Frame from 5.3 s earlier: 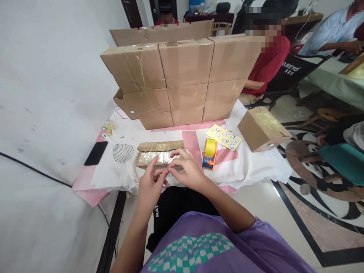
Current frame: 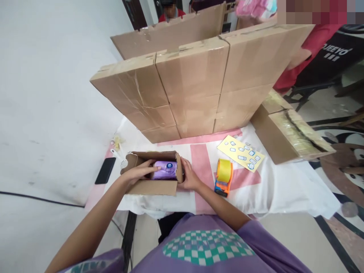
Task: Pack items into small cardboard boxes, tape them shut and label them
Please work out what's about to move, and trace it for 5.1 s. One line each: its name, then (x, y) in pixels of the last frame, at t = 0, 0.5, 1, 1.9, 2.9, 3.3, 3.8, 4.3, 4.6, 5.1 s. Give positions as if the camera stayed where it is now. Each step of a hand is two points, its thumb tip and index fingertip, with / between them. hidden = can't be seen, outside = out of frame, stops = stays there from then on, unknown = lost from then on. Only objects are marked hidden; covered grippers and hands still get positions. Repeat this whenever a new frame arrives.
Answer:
orange and blue tape dispenser with yellow roll: (224, 177) (224, 177) (224, 177) (224, 177) (215, 184) (228, 177) (225, 176) (222, 174) (220, 176) (223, 174)
small cardboard box with taped flaps: (152, 173) (153, 170) (151, 175) (163, 170) (166, 169) stops
purple tissue pack: (164, 170) (164, 171) (155, 179) (155, 179) hidden hidden hidden hidden hidden hidden
left hand: (161, 167)/(160, 162) (151, 176)/(159, 167) (120, 197)/(127, 171) (152, 175)/(141, 164) (204, 204)/(204, 193) (209, 206)/(207, 219) (194, 209)/(195, 215) (176, 190)/(177, 182) (178, 199)/(181, 188) (165, 179)/(158, 166)
right hand: (175, 187)/(180, 157) (173, 186)/(179, 157) (176, 182)/(172, 172) (180, 166)/(178, 158) (225, 185)/(210, 181) (248, 185)/(232, 186) unknown

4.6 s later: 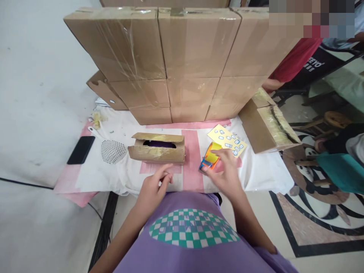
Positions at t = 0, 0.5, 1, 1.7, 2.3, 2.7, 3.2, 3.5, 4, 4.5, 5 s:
small white and blue label sticker: hidden hidden hidden hidden hidden hidden (239, 129) (188, 152) (187, 149) (183, 152) (181, 155)
left hand: (171, 174)/(173, 166) (157, 157)/(150, 143) (163, 158)/(168, 148) (163, 159)/(168, 149) (164, 159)/(169, 147) (164, 159)/(169, 147) (165, 159)/(169, 148) (158, 161)/(161, 150) (157, 159)/(159, 149) (159, 160)/(162, 149) (157, 161)/(161, 151)
right hand: (202, 165)/(209, 153) (183, 151)/(182, 153) (172, 138)/(173, 132) (237, 127)/(234, 124) (234, 118)/(238, 117) (234, 118)/(238, 117) (241, 128)/(244, 123) (191, 153)/(192, 154) (189, 151)/(189, 151) (185, 155)/(183, 149) (180, 158)/(181, 157)

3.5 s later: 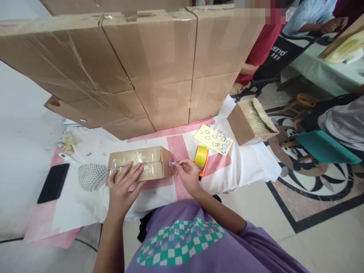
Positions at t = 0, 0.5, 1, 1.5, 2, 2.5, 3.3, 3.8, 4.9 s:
small cardboard box with taped flaps: (140, 165) (140, 164) (140, 164) (140, 165) (139, 165) (140, 163) (144, 179) (294, 183) (241, 109)
left hand: (143, 179)/(143, 168) (141, 179)/(141, 167) (143, 178)/(144, 166) (142, 180)/(144, 168) (141, 178)/(143, 168) (141, 176)/(143, 165) (131, 201)/(132, 186) (147, 170)/(148, 162) unknown
right hand: (176, 164)/(178, 165) (175, 161)/(176, 161) (172, 166)/(170, 159) (168, 169)/(169, 168) (167, 168)/(169, 170) (212, 136)/(211, 136) (163, 207)/(160, 154) (279, 207)/(323, 199) (242, 154)/(254, 145)

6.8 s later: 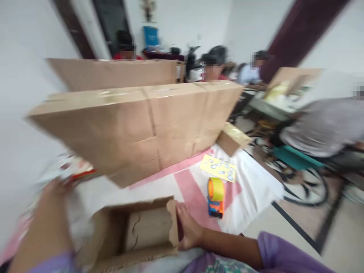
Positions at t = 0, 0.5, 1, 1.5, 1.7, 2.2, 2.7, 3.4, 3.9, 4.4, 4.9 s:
orange and blue tape dispenser with yellow roll: (216, 197) (216, 197) (216, 197) (216, 197) (216, 197) (216, 197) (215, 197) (228, 200) (234, 206) (237, 208) (233, 215)
small cardboard box with notched flaps: hidden (130, 228) (139, 226) (139, 234) (147, 241) (161, 240) (154, 236) (154, 251) stops

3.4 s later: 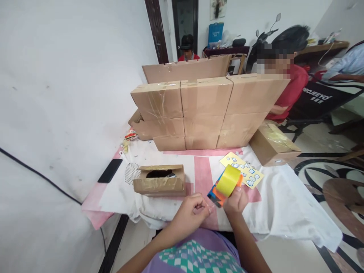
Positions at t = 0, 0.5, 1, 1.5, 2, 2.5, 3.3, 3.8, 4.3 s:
orange and blue tape dispenser with yellow roll: (226, 186) (227, 191) (230, 195) (224, 198) (228, 195) (232, 188) (238, 187) (218, 185) (218, 185)
left hand: (211, 207)/(205, 214) (211, 211)/(209, 217) (211, 216)/(206, 220) (208, 218)/(206, 215) (209, 213)/(205, 215) (213, 209)/(205, 209) (189, 211)/(187, 213) (186, 209)/(184, 208) (184, 220)/(188, 214)
right hand: (236, 187)/(228, 195) (247, 181)/(238, 185) (249, 189)/(241, 197) (239, 184)/(230, 187) (237, 190)/(230, 187) (252, 186)/(239, 177) (248, 182)/(240, 180) (216, 195)/(217, 197) (189, 212)/(194, 217)

